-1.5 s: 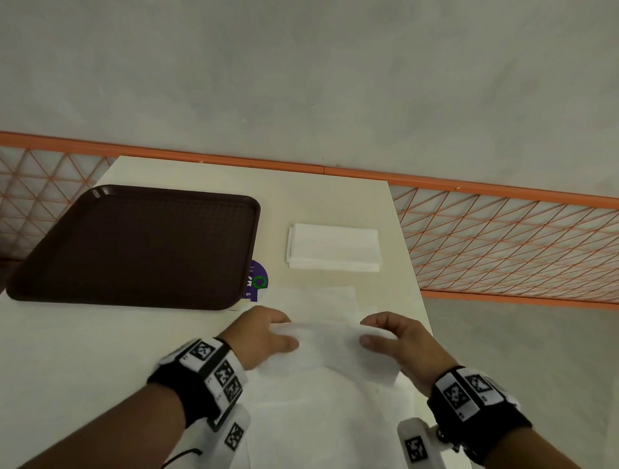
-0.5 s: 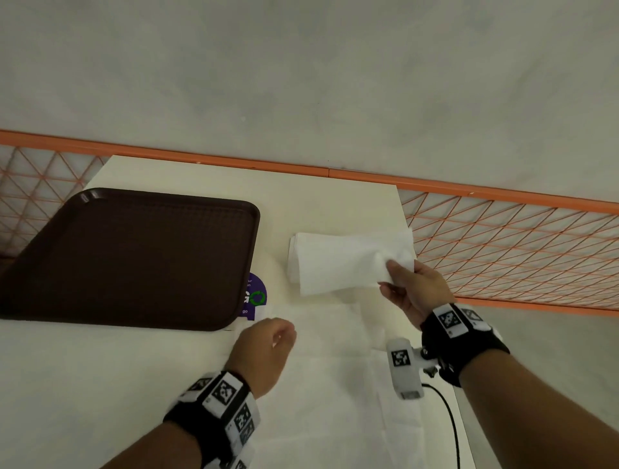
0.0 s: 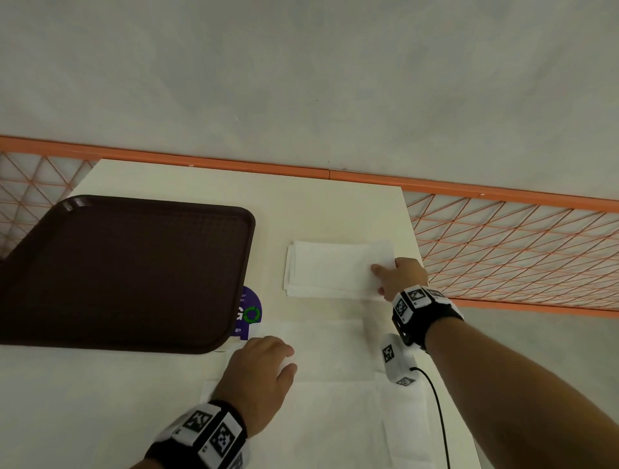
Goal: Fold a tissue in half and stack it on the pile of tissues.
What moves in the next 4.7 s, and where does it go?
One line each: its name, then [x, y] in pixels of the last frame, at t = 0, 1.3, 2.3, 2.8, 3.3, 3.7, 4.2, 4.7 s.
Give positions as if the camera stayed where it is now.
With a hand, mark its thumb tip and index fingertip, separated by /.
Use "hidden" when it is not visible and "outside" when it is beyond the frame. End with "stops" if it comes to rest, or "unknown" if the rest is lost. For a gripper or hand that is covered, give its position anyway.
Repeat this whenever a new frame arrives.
white paper tissue: [324, 406] [339, 399] [322, 399] [329, 390] [333, 395] [313, 412] [319, 421] [315, 421]
left hand: [298, 352]/[299, 336] [310, 347]/[302, 341] [262, 343]/[255, 315] [273, 355]/[273, 341] [268, 346]/[272, 344] [256, 369]/[243, 345] [300, 444]/[274, 373] [299, 429]/[270, 371]
right hand: [371, 264]/[383, 275] [364, 361]/[363, 338] [385, 378]/[408, 339] [387, 380]/[389, 376] [394, 367]/[393, 375] [364, 396]/[383, 369] [339, 438]/[361, 381] [343, 417]/[344, 393]

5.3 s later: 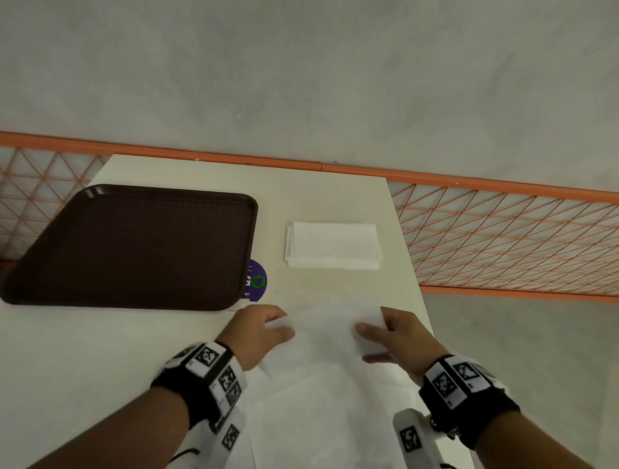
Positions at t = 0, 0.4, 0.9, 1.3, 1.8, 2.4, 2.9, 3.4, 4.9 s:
white paper tissue: [324, 340] [344, 268] [339, 236] stops
white paper tissue: [319, 411] [319, 411] [319, 411] [319, 411] [320, 369] [318, 332] [315, 329] [325, 308] [319, 346]
left hand: [294, 330]/[292, 330] [274, 286]/[276, 296] [304, 334]/[297, 304] [304, 332]/[297, 303] [304, 317]/[303, 315] [279, 311]/[287, 319] [293, 309]/[276, 275] [281, 290]/[285, 286] [276, 310]/[275, 309]
right hand: [356, 328]/[356, 326] [377, 275]/[378, 278] [363, 247]/[365, 250] [361, 243]/[384, 250] [321, 319]/[323, 307] [353, 319]/[349, 322] [357, 328]/[356, 296] [372, 311]/[375, 312] [365, 328]/[364, 324]

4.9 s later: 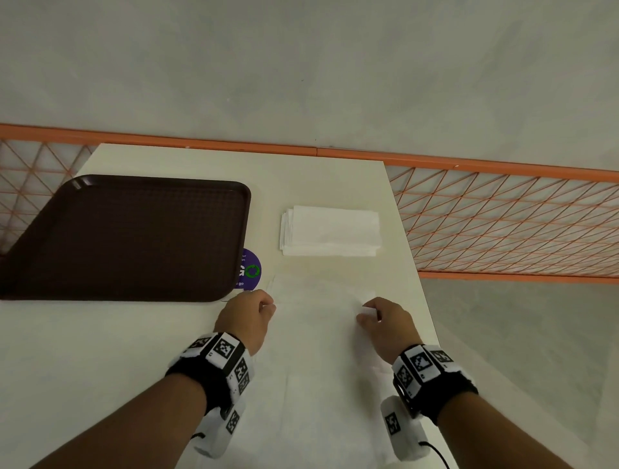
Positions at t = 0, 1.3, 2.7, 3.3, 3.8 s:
white paper tissue: [317, 334] [312, 336] [357, 244] [338, 223] [336, 223]
left hand: [270, 300]/[269, 298] [308, 338]/[276, 302] [283, 282]/[285, 287] [297, 306]/[301, 294] [300, 302]/[299, 287]
right hand: [361, 316]/[361, 312] [335, 307]/[330, 301] [385, 256]/[386, 254] [359, 233]/[362, 238] [355, 226]/[366, 240]

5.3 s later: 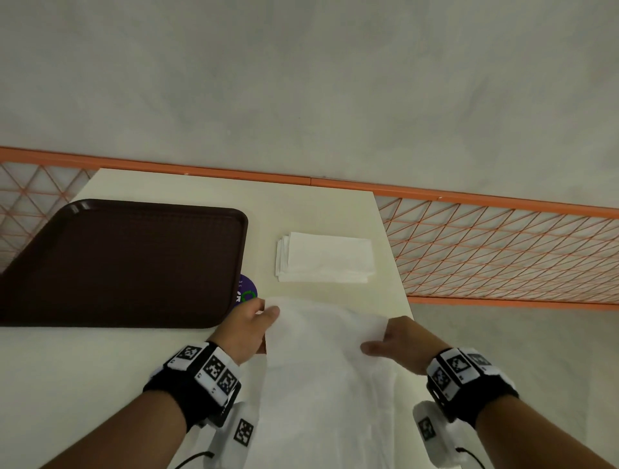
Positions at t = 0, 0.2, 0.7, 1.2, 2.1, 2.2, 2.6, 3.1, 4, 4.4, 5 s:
white paper tissue: [327, 377] [312, 372] [319, 352] [316, 346] [327, 327] [329, 322] [317, 366] [309, 367] [306, 372] [327, 374] [337, 337]
left hand: [280, 307]/[277, 320] [266, 316]/[264, 330] [267, 328]/[273, 332] [269, 330]/[267, 318] [286, 307]/[289, 302] [285, 298]/[289, 298] [274, 327]/[277, 328] [304, 366]/[302, 335] [301, 387]/[273, 370] [300, 359]/[300, 350] [285, 307]/[285, 312]
right hand: [361, 347]/[366, 348] [351, 345]/[363, 357] [362, 335]/[363, 326] [369, 335]/[372, 321] [372, 320]/[372, 321] [375, 314]/[376, 318] [357, 339]/[359, 347] [324, 370]/[319, 334] [333, 361]/[325, 357] [339, 352]/[334, 348] [376, 317]/[373, 320]

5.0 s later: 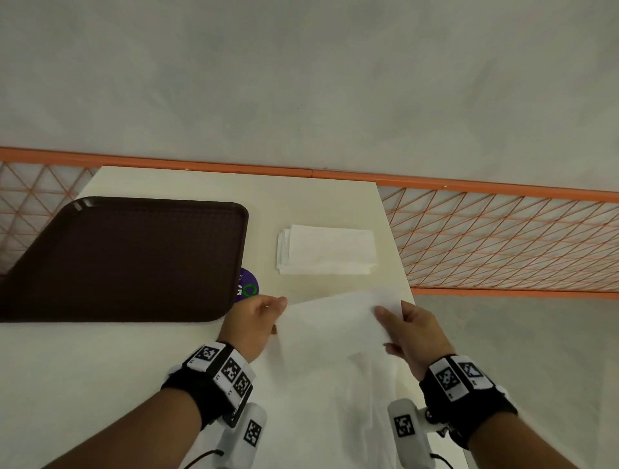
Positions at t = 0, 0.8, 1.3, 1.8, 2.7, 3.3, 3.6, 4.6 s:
white paper tissue: [339, 329] [335, 239] [332, 245] stops
white paper tissue: [324, 411] [324, 411] [324, 411] [318, 386] [318, 340] [325, 324] [328, 305] [310, 370]
left hand: [284, 299]/[285, 305] [303, 353]/[295, 317] [303, 352]/[294, 316] [304, 354]/[296, 321] [276, 315]/[272, 312] [283, 308]/[285, 300] [282, 307]/[286, 304] [295, 378]/[295, 372]
right hand: [376, 309]/[374, 311] [362, 230]/[364, 233] [341, 261]/[350, 259] [311, 345]/[313, 344] [355, 320]/[351, 317] [366, 322]/[369, 310] [373, 324]/[378, 322] [316, 372]/[313, 338]

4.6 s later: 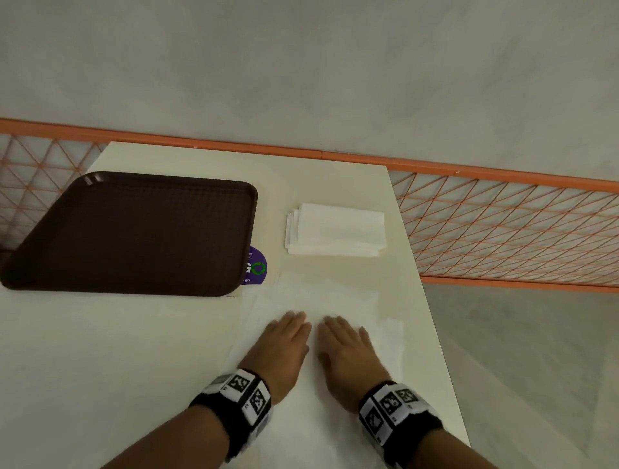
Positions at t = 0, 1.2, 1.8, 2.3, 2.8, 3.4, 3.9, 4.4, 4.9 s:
white paper tissue: [315, 348] [330, 352] [362, 285] [350, 212] [341, 226] stops
white paper tissue: hidden hidden [330, 362] [330, 362] [330, 362] [318, 369] [318, 328] [318, 309] [323, 307]
left hand: [302, 353]/[302, 348] [314, 343]/[313, 334] [283, 279]/[284, 288] [305, 327]/[302, 303] [309, 328]/[304, 314] [308, 310]/[301, 312] [294, 274]/[284, 270] [277, 279]/[261, 252] [286, 297]/[294, 270]
right hand: [323, 348]/[321, 315] [349, 331]/[347, 327] [393, 277]/[394, 280] [376, 209]/[378, 214] [362, 217]/[388, 217] [330, 330]/[330, 319] [352, 320]/[348, 323] [371, 294]/[379, 283] [361, 317]/[364, 276]

